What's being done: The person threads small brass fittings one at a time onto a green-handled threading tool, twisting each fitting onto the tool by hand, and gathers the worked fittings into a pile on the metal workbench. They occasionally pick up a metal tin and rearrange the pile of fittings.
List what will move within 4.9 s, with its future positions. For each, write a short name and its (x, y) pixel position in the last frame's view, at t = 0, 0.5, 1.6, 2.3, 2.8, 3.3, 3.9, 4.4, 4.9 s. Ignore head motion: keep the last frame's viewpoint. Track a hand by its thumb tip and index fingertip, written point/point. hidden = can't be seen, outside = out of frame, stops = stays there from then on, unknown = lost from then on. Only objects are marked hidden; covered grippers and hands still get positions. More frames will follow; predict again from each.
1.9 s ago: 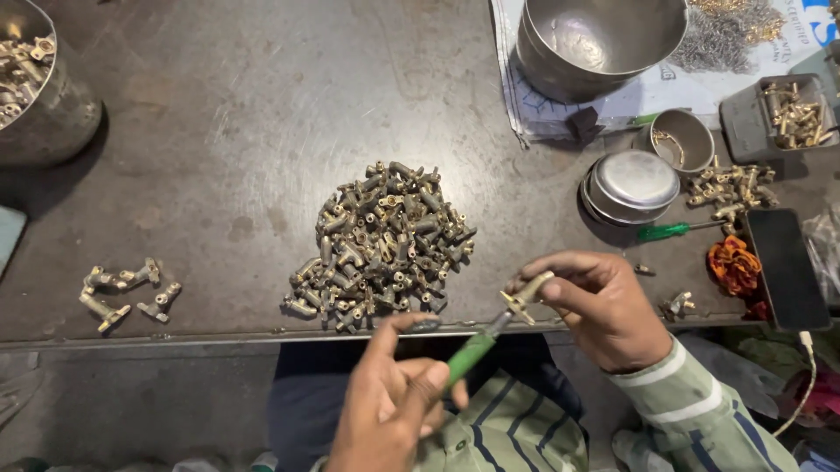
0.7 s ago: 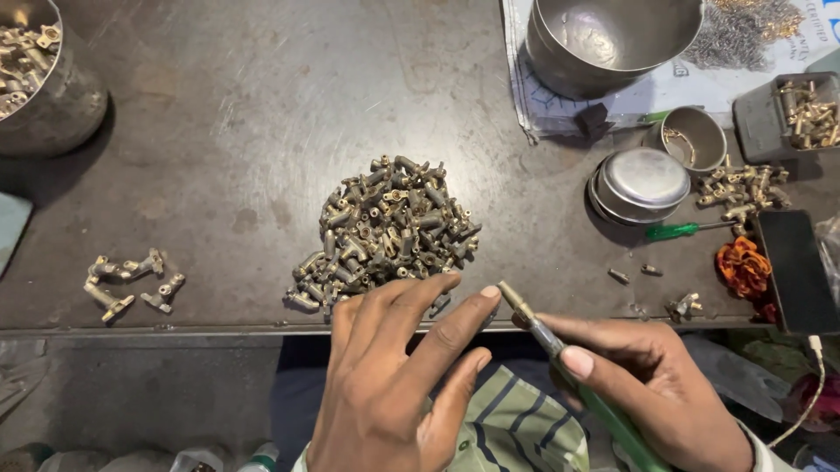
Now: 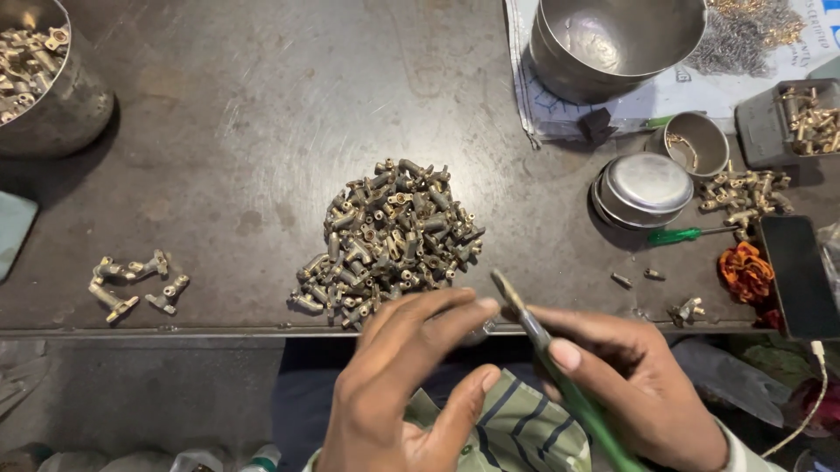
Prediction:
green-handled threading tool: (567, 380) (437, 322) (475, 341) (450, 350) (425, 375) (383, 356) (435, 330) (440, 316) (446, 326)
small brass fitting: hidden (542, 280) (563, 285) (518, 300) (498, 325) (462, 315) (500, 277) (501, 242) (488, 287)
left hand: (491, 375)/(478, 299) (416, 350)/(392, 309) (423, 383)/(423, 367) (418, 392)/(403, 363) (385, 409)/(388, 384) (348, 388)/(343, 370) (418, 360)/(404, 330) (414, 348)/(404, 331) (422, 354)/(422, 338)
right hand: (556, 351)/(519, 315) (559, 263)/(526, 246) (582, 268)/(562, 265) (559, 279)/(526, 268) (526, 309)/(508, 317) (483, 306)/(468, 311) (518, 230)/(521, 177) (535, 230)/(518, 222) (509, 276)/(497, 274)

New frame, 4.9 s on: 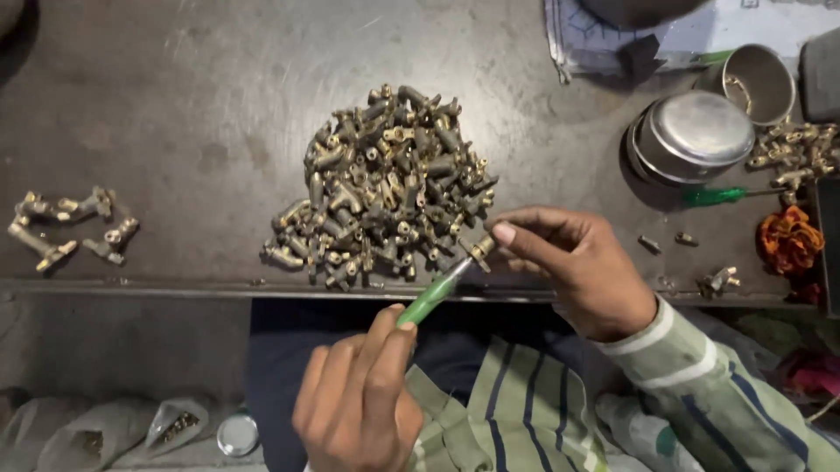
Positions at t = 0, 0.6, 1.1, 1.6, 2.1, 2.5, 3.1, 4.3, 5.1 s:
green-handled threading tool: (427, 302) (436, 307) (404, 318) (434, 309) (452, 287) (473, 309) (463, 309) (414, 310) (395, 355)
small brass fitting: (482, 248) (496, 240) (484, 254) (490, 232) (508, 229) (564, 186) (544, 240) (594, 146) (594, 146)
small brass fitting: hidden hidden hidden hidden hidden hidden hidden (506, 208) (433, 302)
left hand: (394, 334)/(394, 318) (403, 347)/(401, 329) (385, 342)/(352, 325) (404, 335)/(395, 304) (438, 321)/(420, 281) (444, 325)/(444, 289) (443, 323)/(428, 286) (401, 331)/(377, 290) (387, 374)/(364, 344)
right hand: (510, 237)/(494, 232) (514, 236)/(498, 235) (509, 233)/(477, 225) (509, 228)/(486, 222) (521, 220)/(505, 216) (603, 169)/(568, 174) (557, 243)/(528, 203) (514, 215)/(509, 193) (533, 246)/(512, 223)

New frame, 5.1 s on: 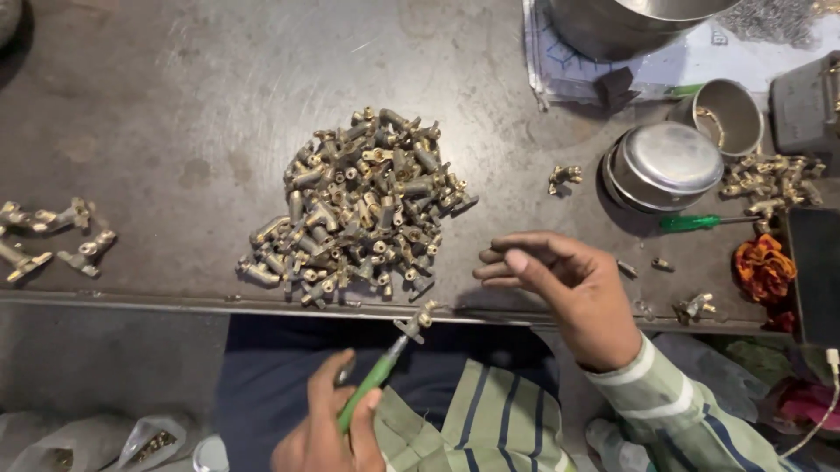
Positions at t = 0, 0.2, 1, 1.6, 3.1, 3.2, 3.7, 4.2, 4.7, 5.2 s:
green-handled threading tool: (378, 375) (413, 351) (566, 374) (559, 384) (449, 338) (448, 321) (446, 334) (456, 334) (453, 338) (434, 334)
small brass fitting: (417, 321) (461, 292) hidden hidden (538, 277) (526, 261) (499, 266) (517, 257) (526, 279) (501, 276)
left hand: (369, 393)/(347, 362) (401, 371)/(373, 330) (458, 378)/(441, 300) (473, 373)/(469, 299) (410, 352)/(396, 313) (418, 350)/(402, 312) (428, 350)/(416, 320) (428, 352)/(425, 317) (441, 353)/(417, 319) (413, 355)/(404, 326)
right hand: (514, 268)/(495, 246) (473, 292)/(460, 264) (543, 337)/(514, 303) (538, 353)/(508, 315) (553, 270)/(537, 247) (546, 253)/(527, 232) (521, 264)/(499, 250) (544, 245)/(531, 240) (560, 263)/(529, 265) (523, 270)/(506, 264)

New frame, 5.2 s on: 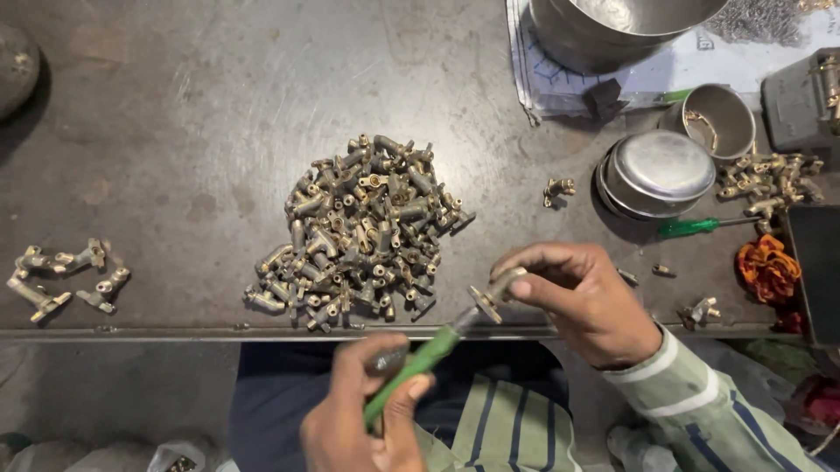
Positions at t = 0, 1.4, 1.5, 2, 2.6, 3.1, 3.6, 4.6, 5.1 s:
green-handled threading tool: (432, 353) (460, 355) (449, 345) (437, 348) (444, 363) (440, 346) (456, 352) (469, 343) (408, 352)
small brass fitting: (496, 294) (516, 285) (512, 285) (504, 298) (516, 308) (496, 290) (512, 286) (522, 281) (533, 231)
left hand: (412, 374)/(402, 346) (444, 371)/(429, 335) (434, 363)/(418, 337) (412, 389)/(411, 352) (432, 378)/(408, 347) (430, 372)/(415, 329) (448, 363)/(440, 326) (470, 355)/(441, 303) (409, 374)/(379, 316)
right hand: (517, 287)/(501, 281) (535, 286)/(514, 270) (529, 287)/(509, 266) (527, 302)/(511, 283) (543, 302)/(519, 280) (520, 290)/(497, 264) (539, 275)/(523, 266) (545, 274)/(529, 260) (526, 215)/(521, 192)

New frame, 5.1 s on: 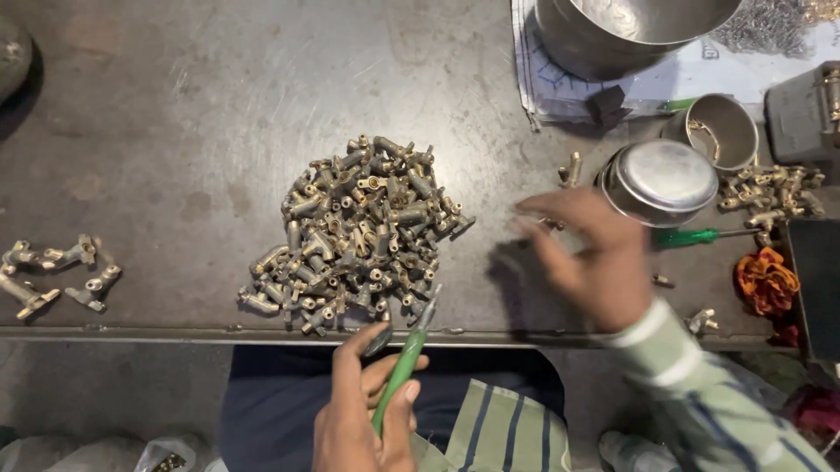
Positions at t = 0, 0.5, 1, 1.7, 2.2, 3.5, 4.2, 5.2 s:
green-handled threading tool: (408, 357) (425, 347) (414, 379) (462, 372) (558, 400) (437, 346) (430, 350) (462, 359)
small brass fitting: hidden (484, 264) (468, 319) (534, 348) (586, 371) (548, 269) (494, 296) (516, 291)
left hand: (409, 379)/(379, 320) (418, 364)/(398, 321) (408, 387)/(377, 350) (445, 384)/(413, 322) (455, 401)/(447, 332) (402, 375)/(387, 350) (385, 383)/(379, 357) (435, 377)/(431, 345)
right hand: (533, 221)/(529, 197) (504, 285)/(502, 270) (496, 338)/(489, 309) (507, 333)/(472, 319) (534, 372)/(509, 336) (567, 261)/(536, 248) (521, 288)/(496, 277) (532, 274)/(515, 263)

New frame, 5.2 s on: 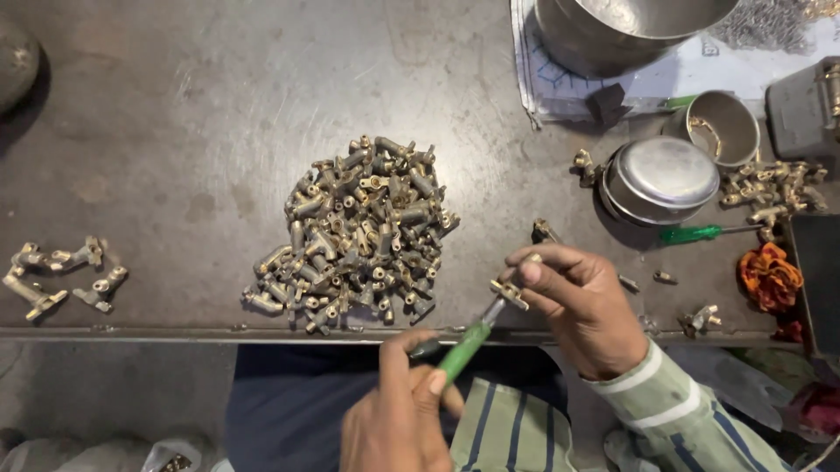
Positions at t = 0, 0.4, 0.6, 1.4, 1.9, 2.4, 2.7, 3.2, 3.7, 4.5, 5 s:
green-handled threading tool: (463, 350) (461, 347) (461, 346) (451, 353) (457, 368) (440, 358) (442, 347) (451, 362) (437, 370) (438, 374) (455, 374)
small brass fitting: (516, 283) (535, 260) (543, 287) (548, 261) (534, 317) (603, 217) (556, 253) (519, 310) (579, 230) (551, 294) (523, 317)
left hand: (436, 368)/(432, 338) (443, 368)/(425, 333) (434, 372)/(425, 338) (434, 372)/(409, 343) (436, 382)/(414, 350) (422, 378)/(396, 353) (420, 377)/(385, 368) (428, 387)/(403, 362) (416, 397)/(387, 371) (415, 401)/(373, 394) (433, 407)/(418, 396)
right hand: (532, 266)/(515, 256) (575, 231)/(550, 227) (572, 270)/(548, 266) (572, 251)/(543, 228) (587, 292)/(574, 303) (629, 233)/(599, 243) (598, 245)/(568, 233) (586, 301)/(569, 299) (592, 267)/(566, 247) (579, 292)/(551, 274) (537, 322)/(517, 303)

